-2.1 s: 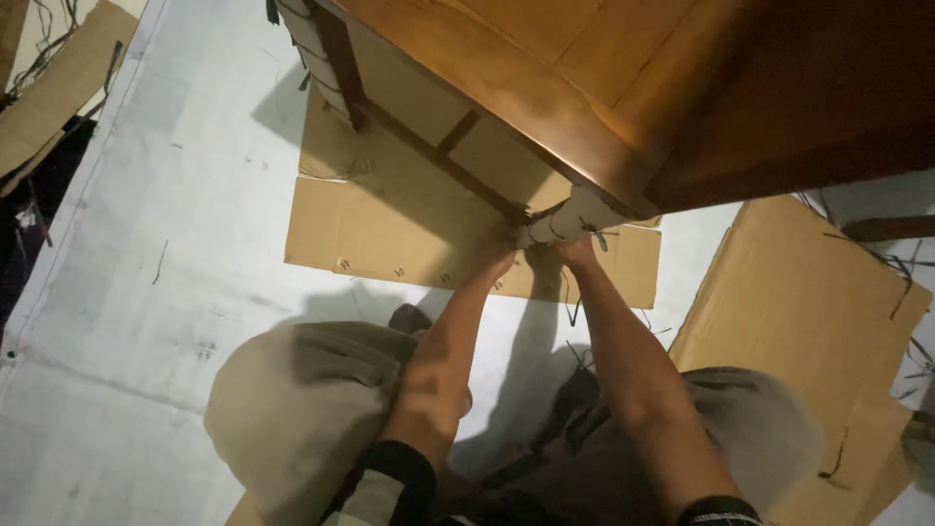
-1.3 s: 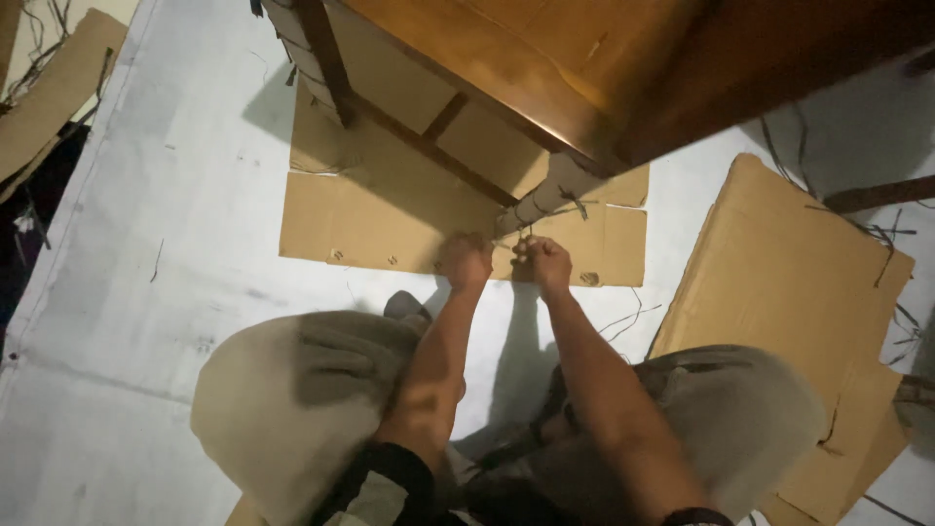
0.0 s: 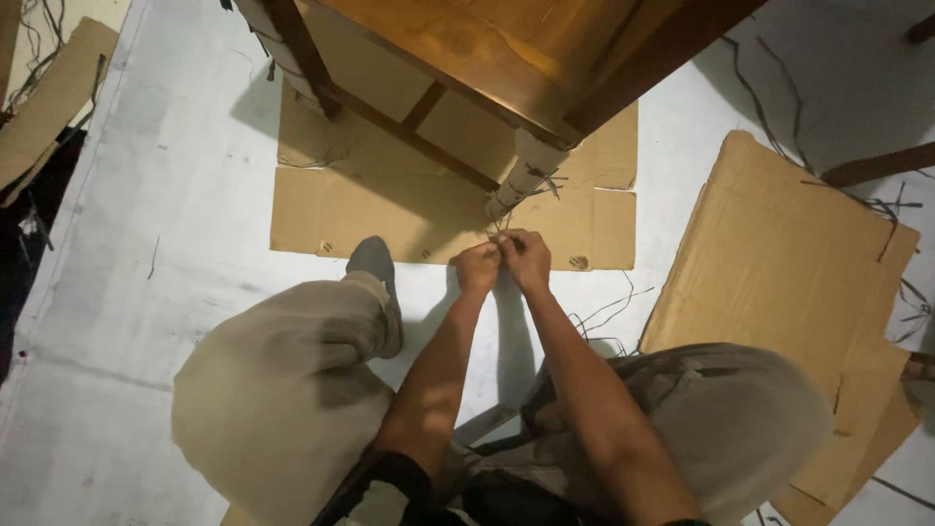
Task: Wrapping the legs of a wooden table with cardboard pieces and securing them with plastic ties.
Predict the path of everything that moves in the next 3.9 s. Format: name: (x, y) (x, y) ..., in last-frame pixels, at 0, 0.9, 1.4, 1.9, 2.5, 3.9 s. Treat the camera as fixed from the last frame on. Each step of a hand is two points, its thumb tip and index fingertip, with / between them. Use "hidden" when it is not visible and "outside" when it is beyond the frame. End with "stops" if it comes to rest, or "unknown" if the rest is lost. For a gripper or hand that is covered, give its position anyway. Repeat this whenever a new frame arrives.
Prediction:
left hand: (496, 250)/(496, 245) (486, 244)/(484, 242) (474, 226)/(483, 234) (491, 238)/(493, 234) (484, 242)/(484, 240) (505, 249)/(506, 243)
right hand: (502, 239)/(504, 237) (497, 252)/(495, 246) (503, 239)/(501, 241) (503, 240)/(500, 238) (512, 243)/(510, 240) (501, 257)/(501, 256)

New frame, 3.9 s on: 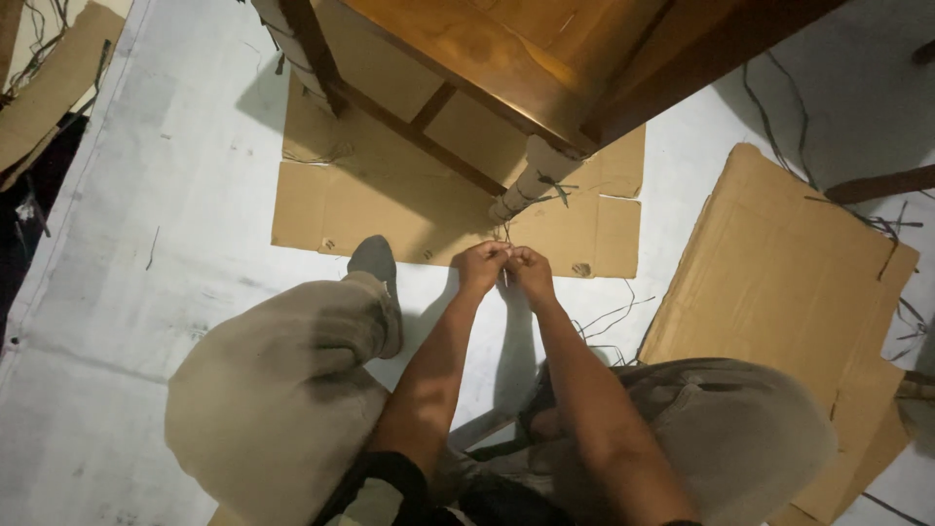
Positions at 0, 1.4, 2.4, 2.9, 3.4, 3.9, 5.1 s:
left hand: (509, 251)/(511, 245) (494, 232)/(490, 233) (502, 240)/(484, 232) (498, 233)/(494, 238) (492, 230)/(485, 241) (496, 240)/(489, 243) (480, 155)/(484, 144)
right hand: (505, 259)/(505, 258) (510, 236)/(509, 233) (510, 240)/(506, 234) (518, 236)/(516, 228) (525, 229)/(536, 223) (539, 225)/(541, 226) (604, 162)/(676, 110)

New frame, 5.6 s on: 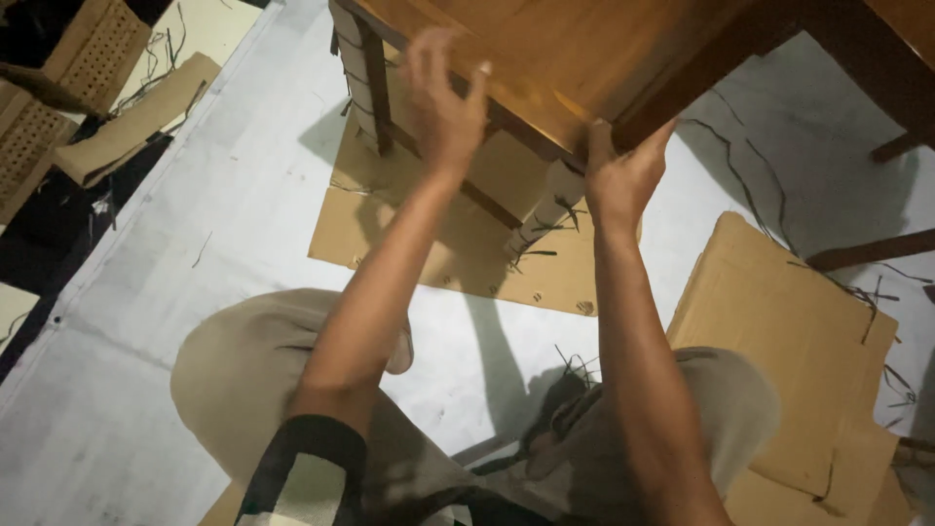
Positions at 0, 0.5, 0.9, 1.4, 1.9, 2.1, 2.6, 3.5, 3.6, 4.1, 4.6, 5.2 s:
wooden chair-like table: (548, 61) (540, 59) (536, 54) (504, 43) (480, 57) (477, 56) (443, 86) stops
large stapled cardboard sheet: (475, 219) (475, 219) (473, 203) (485, 192) (491, 177) (488, 176) (463, 188) stops
left hand: (483, 69)/(462, 33) (429, 21)/(434, 32) (422, 6)/(428, 9) (440, 33)/(448, 26) (466, 116)/(448, 139) (448, 131)/(429, 143) (521, 224)/(517, 227) (567, 341)/(566, 342) (573, 350)/(574, 351) (637, 403)/(632, 407) (634, 441)/(630, 444) (656, 465)/(651, 464)
right hand: (602, 129)/(663, 91) (601, 137)/(640, 104) (593, 114)/(658, 76) (629, 84)/(649, 48) (651, 55)/(675, 34) (644, 57)/(669, 44) (597, 185)/(604, 181) (577, 337)/(572, 333) (583, 347)/(576, 345) (638, 413)/(631, 410) (663, 483)/(657, 484) (683, 512)/(686, 520)

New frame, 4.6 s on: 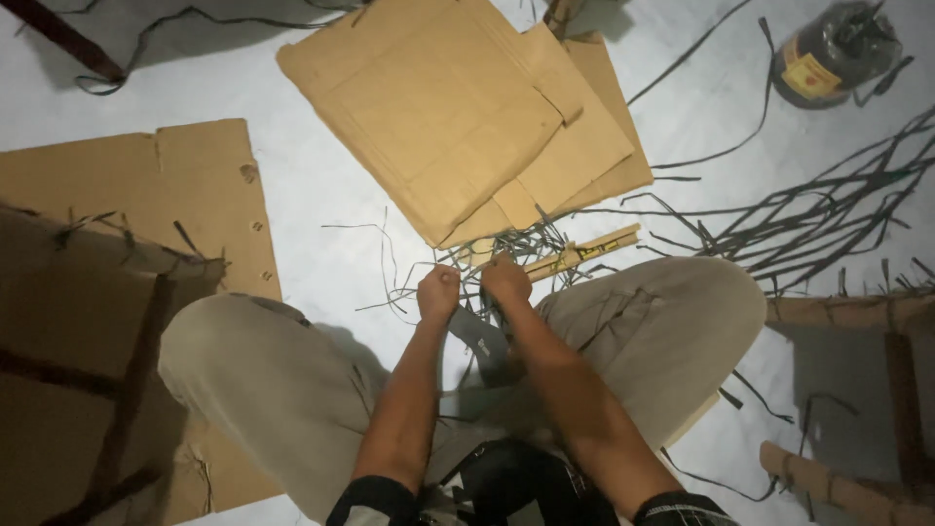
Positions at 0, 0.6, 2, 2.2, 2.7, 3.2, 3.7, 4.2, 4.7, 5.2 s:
folded cardboard strip: (577, 254) (585, 243) (358, 228) (326, 244) (230, 342) (143, 498) outside outside outside outside
black plastic tie: hidden hidden (410, 249) (378, 238) (324, 315) (263, 400) (206, 392) (174, 404) (204, 393) (179, 409)
left hand: (451, 274)/(455, 275) (473, 269)/(473, 270) (365, 238)/(353, 232) (344, 252)/(333, 247) (283, 318)/(272, 322) (228, 413)/(219, 420) (132, 474)/(164, 460) (107, 479)/(135, 447) (95, 516)/(81, 520) (121, 480)/(114, 484)
right hand: (491, 266)/(493, 265) (516, 261)/(525, 256) (388, 255)/(380, 249) (358, 242)/(352, 240) (345, 240)/(347, 243) (234, 407)/(221, 386) (137, 437)/(120, 417) (99, 439)/(73, 431) (126, 411)/(145, 391) (73, 363)/(81, 345)

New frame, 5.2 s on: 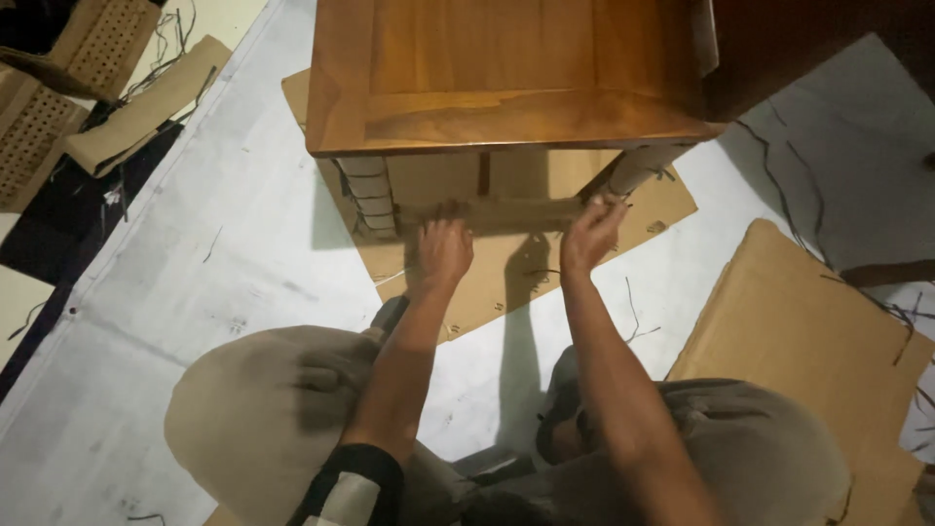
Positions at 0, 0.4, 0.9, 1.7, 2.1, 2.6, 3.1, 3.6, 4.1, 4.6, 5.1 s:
wooden chair-like table: (511, 76) (511, 76) (519, 74) (457, 102) (438, 116) (432, 104) stops
large stapled cardboard sheet: (497, 187) (497, 187) (497, 187) (444, 203) (435, 220) (478, 205) stops
folded cardboard strip: (497, 213) (464, 229) (464, 229) (464, 229) (464, 229) (464, 229) (485, 207) (461, 226) (462, 219) hidden hidden
black plastic tie: (555, 269) (602, 235) (605, 241) (578, 227) (587, 239) (556, 278) (543, 268) (532, 255) (533, 247) (534, 263) (533, 243)
left hand: (466, 234)/(458, 229) (400, 200)/(380, 203) (359, 144)/(357, 135) (319, 214)/(303, 199) (316, 231)/(282, 230) (518, 258)/(519, 252) (517, 227)/(529, 206) (510, 232)/(510, 226) (533, 229)/(525, 249) (527, 227)/(518, 235) (528, 223)/(523, 239)
right hand: (596, 199)/(604, 198) (665, 149)/(683, 138) (688, 154)/(687, 135) (640, 131)/(623, 117) (610, 133)/(612, 113) (570, 240)/(561, 242) (545, 251)/(546, 249) (535, 238)/(535, 234) (539, 228)/(533, 228) (549, 266)/(543, 280) (534, 224)/(533, 226)

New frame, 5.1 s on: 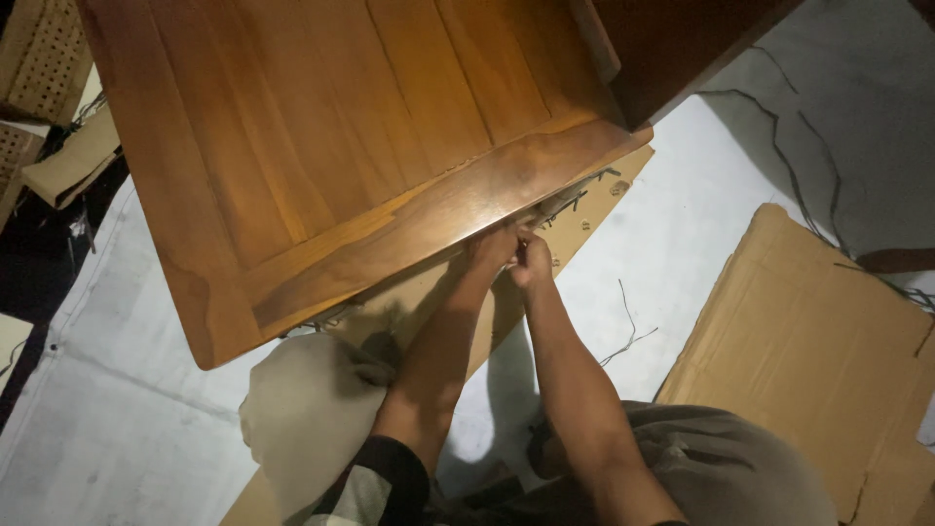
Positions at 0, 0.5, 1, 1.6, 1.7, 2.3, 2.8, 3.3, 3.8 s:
black plastic tie: (519, 248) (519, 250) (521, 243) (531, 238) (531, 237) (514, 232) stops
left hand: (512, 228)/(508, 243) (511, 212)/(503, 217) (501, 227)/(493, 228) (511, 223)/(515, 219) (513, 229)/(515, 225) (505, 231)/(492, 218) (517, 235)/(507, 234) (523, 219)/(513, 224) (513, 219)/(502, 229)
right hand: (519, 228)/(517, 231) (518, 228)/(518, 226) (529, 239)/(528, 236) (543, 242)/(542, 234) (546, 241)/(544, 233) (527, 214)/(529, 209) (525, 215)/(527, 212) (517, 239)/(524, 220) (514, 234)/(508, 231)

